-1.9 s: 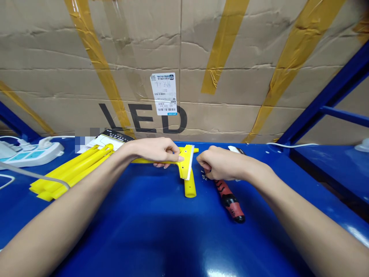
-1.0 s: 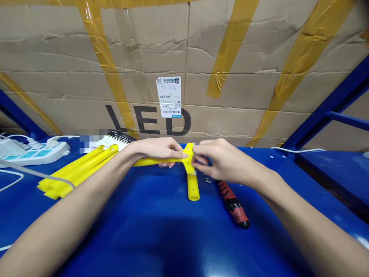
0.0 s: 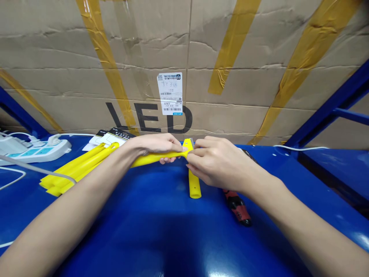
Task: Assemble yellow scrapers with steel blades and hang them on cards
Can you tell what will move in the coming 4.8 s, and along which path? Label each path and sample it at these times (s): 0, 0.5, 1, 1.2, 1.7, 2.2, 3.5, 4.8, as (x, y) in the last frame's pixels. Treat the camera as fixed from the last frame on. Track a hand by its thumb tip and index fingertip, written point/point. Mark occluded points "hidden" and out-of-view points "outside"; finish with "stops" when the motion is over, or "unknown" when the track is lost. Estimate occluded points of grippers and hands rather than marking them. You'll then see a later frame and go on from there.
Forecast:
yellow scraper with steel blade: (166, 155) (165, 155) (165, 154) (164, 154) (166, 155) (183, 158) (188, 156) (179, 167)
left hand: (186, 155)/(176, 159) (188, 154)/(175, 158) (189, 152)/(175, 156) (186, 150)/(176, 157) (191, 149)/(178, 157) (200, 160)/(187, 163) (172, 164)/(197, 168) (197, 152)/(196, 143)
right hand: (192, 163)/(197, 167) (194, 159)/(199, 165) (194, 156)/(198, 162) (192, 158)/(197, 161) (194, 144)/(204, 151) (195, 158)/(198, 157) (201, 154)/(206, 154) (234, 184)/(239, 174)

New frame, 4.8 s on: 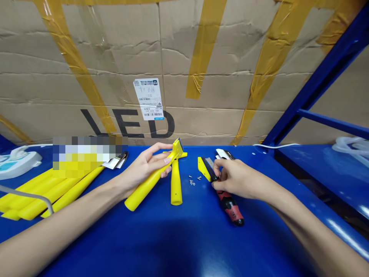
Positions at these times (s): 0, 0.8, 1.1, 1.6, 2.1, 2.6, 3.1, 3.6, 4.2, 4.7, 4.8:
yellow scraper with steel blade: (157, 175) (154, 182) (154, 184) (155, 185) (155, 186) (155, 185) (155, 188) (153, 193) (157, 195) stops
small silver screw: hidden (195, 171) (185, 168) (184, 166) (183, 164) (183, 163) (185, 167) (187, 173) (191, 180) stops
small silver screw: hidden hidden hidden hidden hidden (200, 177) (190, 166) (177, 165) hidden hidden hidden
left hand: (174, 159)/(175, 149) (165, 168)/(167, 155) (168, 171)/(171, 158) (168, 174)/(172, 159) (170, 173)/(173, 158) (166, 169)/(168, 154) (169, 172)/(171, 159) (171, 177)/(175, 164) (171, 182)/(177, 171) stops
right hand: (214, 186)/(218, 177) (202, 169)/(202, 172) (192, 166)/(193, 172) (189, 169)/(192, 158) (191, 167)/(194, 153) (206, 177)/(200, 175) (194, 168)/(195, 170) (183, 163)/(184, 166) (177, 168)/(181, 165) (175, 171)/(181, 165) (175, 172)/(182, 166)

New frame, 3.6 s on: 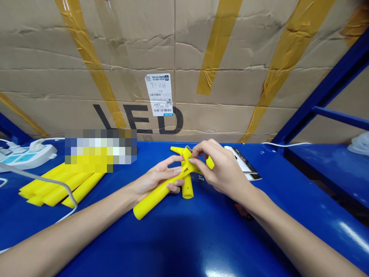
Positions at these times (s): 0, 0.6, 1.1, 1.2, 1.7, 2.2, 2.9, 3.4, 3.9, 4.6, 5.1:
yellow scraper with steel blade: (165, 185) (170, 188) (169, 188) (168, 189) (169, 189) (169, 184) (159, 177) stops
red and black screwdriver: (242, 211) (242, 211) (242, 211) (242, 211) (242, 211) (242, 211) (230, 158) (233, 159) (234, 161) (234, 160) (228, 160)
small silver screw: (199, 167) (203, 174) (202, 176) (202, 177) (203, 177) (200, 170) (186, 155) (185, 156) (186, 158) (185, 157) (182, 153)
small silver screw: (189, 159) hidden hidden hidden hidden (190, 160) (175, 147) stops
left hand: (183, 170)/(186, 159) (184, 175)/(189, 166) (183, 175)/(188, 166) (183, 175)/(187, 167) (184, 178)/(193, 162) (183, 172)/(189, 157) (172, 161)/(171, 150) (171, 161)/(171, 149) (173, 162)/(173, 150) (172, 161)/(172, 148) (173, 159)/(170, 149)
right hand: (195, 158)/(196, 160) (189, 162)/(193, 159) (188, 165)/(193, 159) (187, 166)/(194, 161) (190, 168)/(194, 162) (217, 163)/(231, 166) (225, 164)/(225, 156) (230, 163)/(228, 156) (230, 165)/(227, 158) (232, 166)/(228, 156) (230, 155)/(226, 149)

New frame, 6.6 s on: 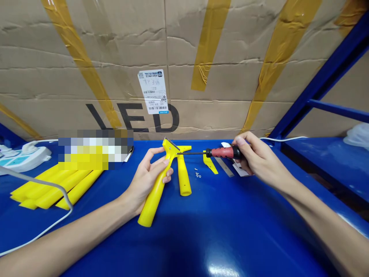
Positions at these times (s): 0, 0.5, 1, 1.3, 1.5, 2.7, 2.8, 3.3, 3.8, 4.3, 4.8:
right hand: (237, 137)/(236, 145) (230, 149)/(230, 143) (233, 141)/(235, 146) (230, 145)/(232, 146) (232, 142)/(231, 145) (226, 154)/(226, 145) (227, 149)/(227, 148) (230, 143)/(229, 151) (226, 146)/(225, 151) (222, 148)/(224, 150) (220, 154)/(222, 150)

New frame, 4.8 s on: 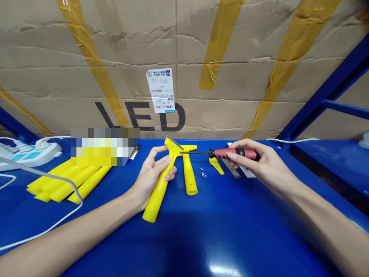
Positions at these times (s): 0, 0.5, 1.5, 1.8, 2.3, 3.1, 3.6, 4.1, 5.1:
small silver screw: (180, 152) (186, 158) hidden hidden hidden hidden hidden hidden hidden
small silver screw: hidden (178, 151) (176, 148) (175, 148) (173, 147) (174, 148) (177, 149) (171, 145) (173, 148)
left hand: (176, 157)/(169, 149) (182, 160)/(175, 154) (180, 159)/(173, 152) (179, 159)/(171, 153) (176, 158)/(169, 151) (176, 158)/(169, 152) (179, 159)/(172, 154) (175, 156)/(166, 151) (177, 158)/(168, 153)
right hand: (228, 154)/(230, 150) (236, 152)/(238, 148) (234, 155)/(238, 147) (242, 145)/(240, 140) (240, 148)/(240, 142) (242, 141)/(238, 145) (245, 137)/(240, 148) (235, 153)/(234, 143) (239, 141)/(237, 149)

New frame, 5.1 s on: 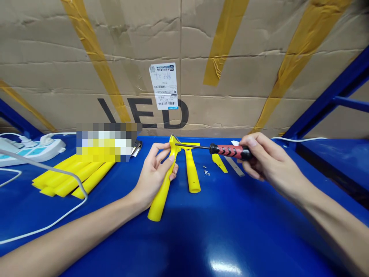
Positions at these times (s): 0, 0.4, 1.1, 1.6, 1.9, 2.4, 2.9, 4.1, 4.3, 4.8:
yellow scraper with steel blade: (165, 179) (164, 179) (164, 178) (163, 179) (162, 177) (164, 180) (164, 179) (165, 179) (159, 170) (162, 178)
red and black screwdriver: (227, 151) (224, 149) (226, 150) (225, 150) (225, 150) (228, 151) (227, 153) (234, 155) (241, 143) (234, 164)
left hand: (180, 155)/(171, 150) (180, 155)/(171, 150) (178, 155)/(170, 150) (177, 155)/(169, 150) (177, 155)/(168, 150) (179, 156)/(170, 151) (180, 155)/(170, 151) (181, 155)/(172, 147) (173, 149)/(168, 137) (182, 154)/(174, 145)
right hand: (245, 138)/(242, 146) (243, 141)/(242, 147) (241, 149)/(239, 142) (237, 150)/(237, 146) (237, 155)/(237, 141) (240, 156)/(239, 145) (235, 152)/(235, 148) (235, 146)/(238, 155) (248, 135)/(246, 145) (227, 161)/(224, 148)

